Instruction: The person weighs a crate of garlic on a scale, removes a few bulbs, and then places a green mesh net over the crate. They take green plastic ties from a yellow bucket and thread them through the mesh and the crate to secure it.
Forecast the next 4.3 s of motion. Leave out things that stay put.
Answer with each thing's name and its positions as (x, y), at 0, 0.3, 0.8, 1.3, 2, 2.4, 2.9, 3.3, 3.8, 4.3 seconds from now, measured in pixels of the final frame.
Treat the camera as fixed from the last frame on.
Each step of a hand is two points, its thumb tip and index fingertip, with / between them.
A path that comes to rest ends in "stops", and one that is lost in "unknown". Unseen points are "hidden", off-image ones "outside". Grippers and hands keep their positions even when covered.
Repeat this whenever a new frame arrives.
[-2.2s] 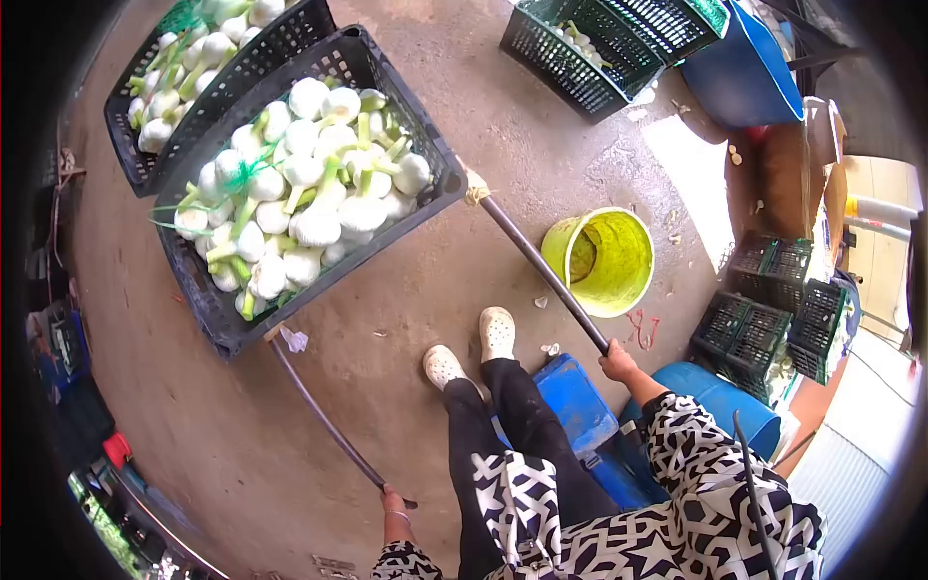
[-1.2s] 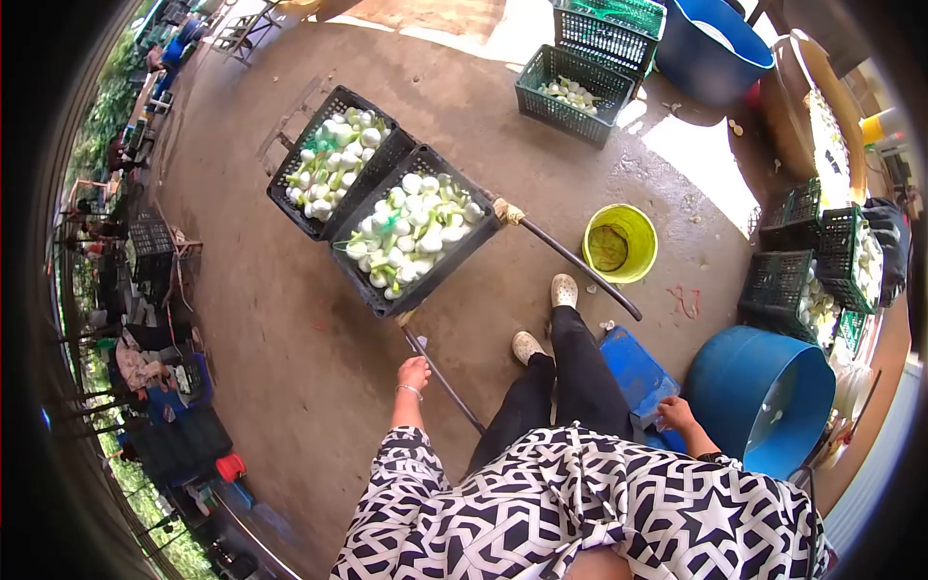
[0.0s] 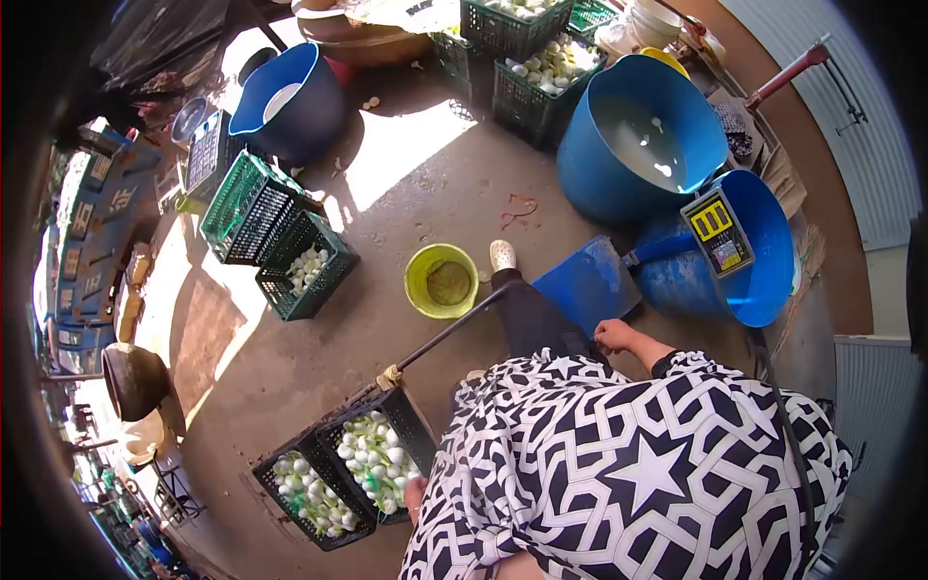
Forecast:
dark green crate of garlic: (518, 17) (518, 17) (518, 17) (518, 17) (518, 17) (520, 13) (558, 28) (585, 129) (572, 217) (573, 223)
left hand: (412, 470)/(419, 472) (414, 374)/(418, 380) (394, 295)/(394, 302) (436, 96)/(438, 105) (495, 21)/(487, 26) (486, 17)/(481, 17) outside (557, 58)/(556, 60) (568, 154)/(571, 153) (584, 169)/(585, 165)
right hand: (598, 338)/(597, 340) (575, 247)/(574, 250) (608, 155)/(607, 159) (617, 94)/(616, 99) outside outside (632, 29)/(636, 31) (647, 173)/(652, 178) (607, 281)/(605, 284) (603, 289)/(601, 290)

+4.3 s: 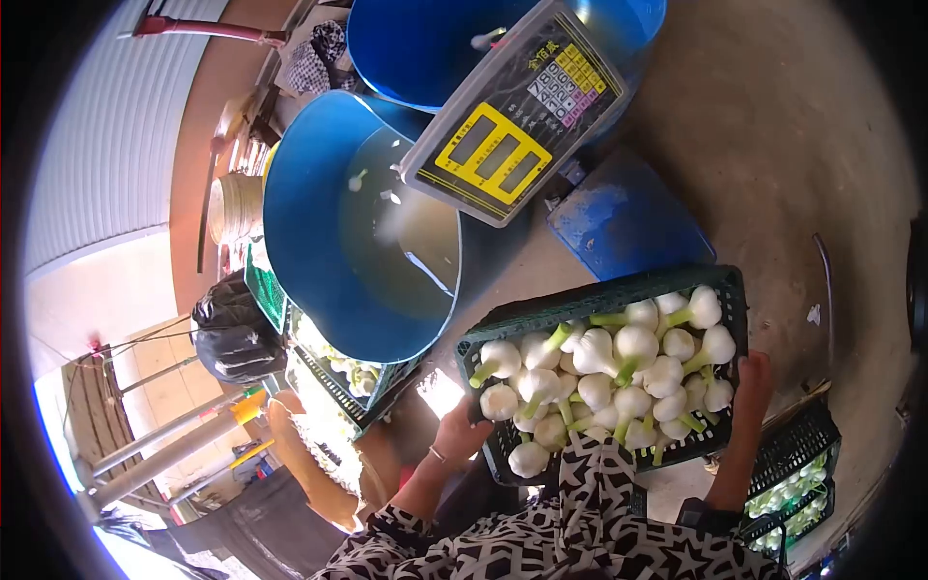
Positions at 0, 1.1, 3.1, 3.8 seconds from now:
dark green crate of garlic: (602, 377) (386, 393) hidden (378, 349)
left hand: (491, 421)/(482, 399) (282, 395)/(285, 383) unknown
right hand: (744, 359)/(744, 357) (486, 441)/(511, 430) unknown

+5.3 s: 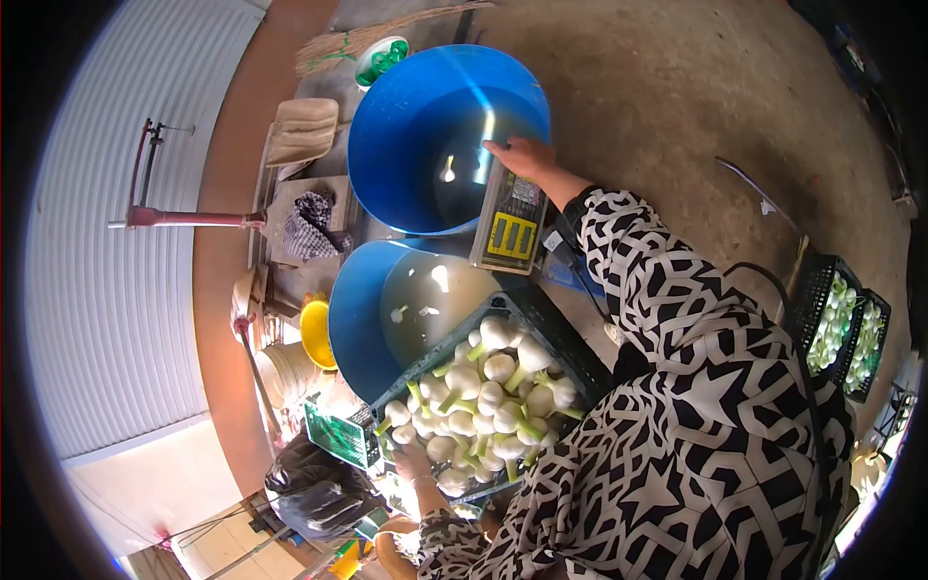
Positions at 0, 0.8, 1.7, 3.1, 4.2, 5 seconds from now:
dark green crate of garlic: (478, 403) (485, 400) (486, 402) (684, 266) (684, 293) (606, 253)
left hand: (403, 443)/(397, 448) (402, 443)/(393, 450) (399, 440)/(397, 448) (634, 333)/(625, 341) (635, 361)/(627, 367) (588, 308)/(580, 313)
right hand: (487, 143)/(511, 148) (562, 382)/(570, 353) (558, 365)/(564, 350) (735, 203)/(726, 195) (737, 234)/(727, 225) (629, 192)/(622, 188)

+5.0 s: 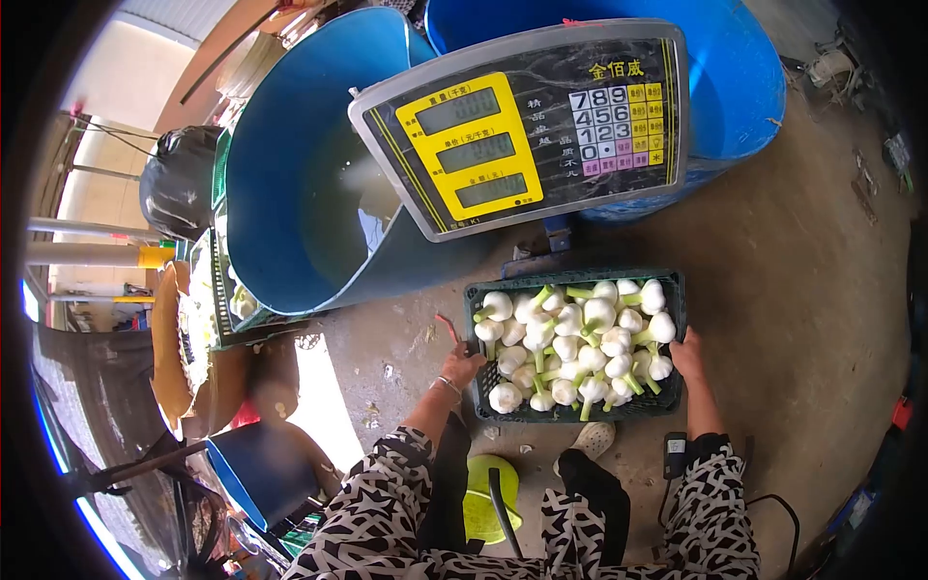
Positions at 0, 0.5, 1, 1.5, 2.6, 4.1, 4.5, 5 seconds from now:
left hand: (485, 356)/(476, 346) (431, 390)/(418, 380) (439, 468)/(437, 459) (436, 478)/(435, 471) (383, 538)/(383, 534) (350, 494)/(393, 475) (364, 502)/(389, 479) (381, 504)/(403, 487)
right hand: (674, 338)/(675, 325) (683, 381)/(696, 360) (628, 536)/(618, 522) unknown

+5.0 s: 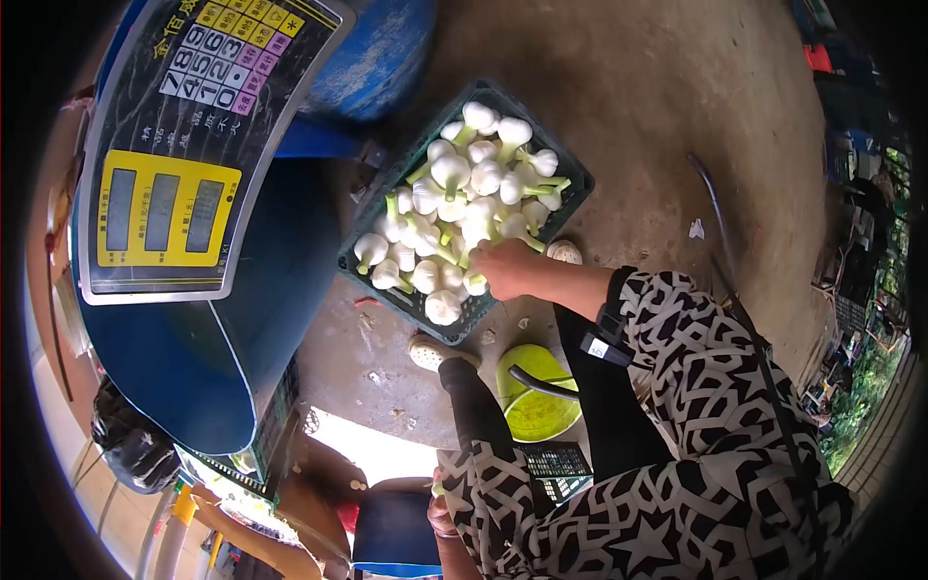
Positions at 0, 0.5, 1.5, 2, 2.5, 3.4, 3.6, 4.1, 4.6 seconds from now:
handful of garlic bulbs: (438, 484) (483, 491) outside outside outside outside outside hidden hidden
white garlic bulb: hidden (543, 174) outside outside outside outside outside hidden hidden
left hand: (450, 495)/(451, 464) (466, 500)/(469, 470) outside outside outside outside outside (513, 563)/(509, 544) (512, 576)/(512, 566)
right hand: (504, 271)/(494, 253) (533, 161)/(532, 156) outside outside outside outside outside (727, 337)/(719, 322) (587, 246)/(583, 226)

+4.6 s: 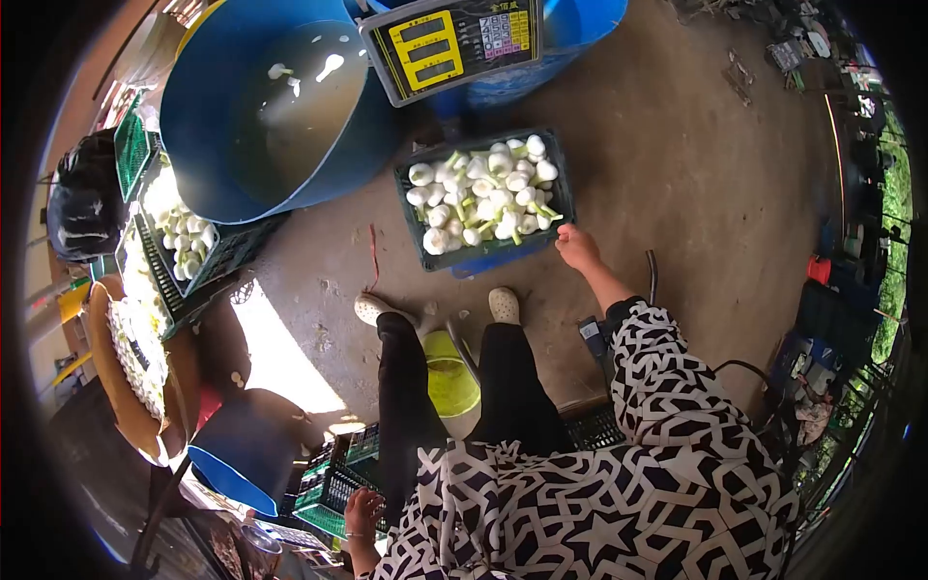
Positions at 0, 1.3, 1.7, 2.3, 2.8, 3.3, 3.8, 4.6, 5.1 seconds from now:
small garlic bulb: hidden (376, 475) (409, 488) (396, 506) hidden hidden hidden hidden hidden
yellow bucket with green ties: (198, 36) (198, 36) (198, 36) (198, 36) (198, 36) (198, 36) (198, 36) (198, 40) (181, 27)
left hand: (362, 492)/(364, 487) (360, 464)/(374, 461) (395, 487)/(403, 482) (381, 514)/(393, 504) (422, 516)/(424, 509) (331, 470)/(332, 461) (218, 429)/(221, 424) (144, 357)/(152, 356) unknown
right hand: (556, 243)/(560, 233) (483, 385)/(488, 373) (478, 394)/(482, 385) (477, 376)/(480, 372) (473, 363)/(479, 353) (433, 340)/(440, 331) (335, 339)/(344, 337) (150, 85)/(161, 80) unknown

